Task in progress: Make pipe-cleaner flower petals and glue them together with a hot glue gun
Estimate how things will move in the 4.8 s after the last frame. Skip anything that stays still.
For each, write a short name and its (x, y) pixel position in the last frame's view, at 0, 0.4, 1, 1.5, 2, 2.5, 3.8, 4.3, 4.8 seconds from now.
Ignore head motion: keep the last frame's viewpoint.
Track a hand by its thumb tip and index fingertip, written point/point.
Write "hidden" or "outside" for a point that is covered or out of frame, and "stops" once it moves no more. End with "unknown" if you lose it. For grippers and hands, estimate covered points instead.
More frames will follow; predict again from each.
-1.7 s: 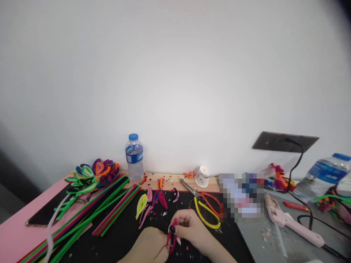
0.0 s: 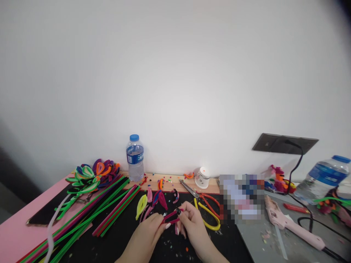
left hand: (163, 222)/(164, 232) (163, 221)/(163, 232) (164, 219)/(162, 232) (168, 220)/(164, 234) (166, 218)/(161, 235) (165, 219)/(161, 235) (165, 216)/(164, 231) (163, 212)/(164, 227) (162, 213)/(160, 229)
right hand: (177, 208)/(180, 214) (177, 207)/(179, 214) (182, 205)/(183, 218) (184, 200)/(186, 213) (181, 203)/(180, 209) (175, 224)/(173, 220) (173, 215)/(179, 221) (175, 213)/(174, 217) (174, 213)/(172, 222)

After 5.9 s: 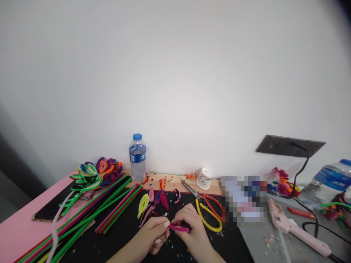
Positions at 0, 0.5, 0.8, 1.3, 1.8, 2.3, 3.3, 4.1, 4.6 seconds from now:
magenta and red pipe-cleaner petal: (177, 228) (174, 221) (176, 219) (176, 227) (175, 227) (176, 230) (177, 223) (175, 224) (175, 225)
left hand: (172, 219)/(167, 236) (174, 223)/(172, 238) (175, 222)/(171, 235) (175, 231)/(170, 245) (175, 231)/(171, 246) (175, 227)/(171, 243) (171, 219)/(167, 231) (173, 226)/(167, 239) (173, 226)/(167, 241)
right hand: (173, 226)/(173, 227) (174, 226)/(176, 236) (174, 224)/(175, 235) (170, 234)/(174, 243) (170, 231)/(176, 244) (172, 221)/(177, 238) (173, 223)/(169, 221) (173, 225)/(172, 231) (175, 226)/(174, 235)

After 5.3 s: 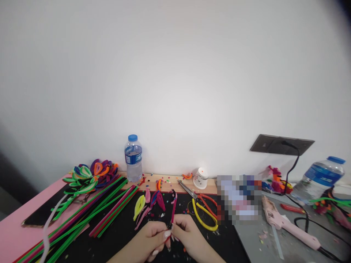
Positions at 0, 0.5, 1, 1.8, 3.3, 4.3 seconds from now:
magenta and red pipe-cleaner petal: (171, 226) (172, 223) (166, 213) (160, 215) (170, 231) (165, 220)
left hand: (172, 229)/(168, 246) (168, 231)/(163, 248) (165, 214)/(167, 220) (163, 214)/(165, 210) (170, 226)/(166, 235) (165, 216)/(163, 224)
right hand: (167, 225)/(174, 240) (168, 224)/(174, 238) (185, 201)/(173, 221) (169, 219)/(171, 224) (177, 210)/(177, 220) (179, 205)/(179, 217)

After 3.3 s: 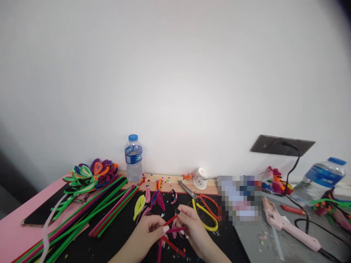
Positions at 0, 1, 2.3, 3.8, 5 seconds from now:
magenta and red pipe-cleaner petal: (169, 231) (165, 220) (166, 215) (171, 224) (172, 224)
left hand: (170, 226)/(166, 236) (165, 216)/(163, 224) (163, 214)/(162, 224) (168, 226)/(167, 231) (167, 226)/(169, 222)

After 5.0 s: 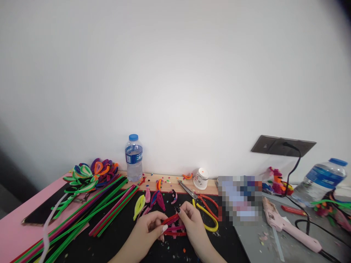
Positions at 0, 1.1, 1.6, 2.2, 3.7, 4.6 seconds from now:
magenta and red pipe-cleaner petal: (172, 224) (167, 210) (167, 211) (168, 211) (170, 222) (169, 218)
left hand: (167, 226)/(169, 222) (163, 211)/(164, 206) (163, 212)/(164, 206) (162, 214)/(164, 207) (164, 223)/(170, 216) (163, 219)/(167, 213)
right hand: (178, 208)/(182, 217) (176, 207)/(176, 220) (177, 207)/(178, 224) (173, 214)/(173, 214) (176, 208)/(177, 219) (176, 212)/(175, 215)

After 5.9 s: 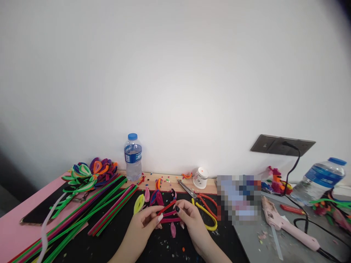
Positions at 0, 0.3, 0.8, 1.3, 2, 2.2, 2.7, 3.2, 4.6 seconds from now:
left hand: (163, 215)/(165, 209) (161, 212)/(163, 207) (165, 217)/(165, 217) (166, 224)/(169, 229) (166, 226)/(171, 214) (166, 228)/(172, 217) (166, 225)/(172, 218) (166, 226)/(169, 232) (163, 222)/(167, 219)

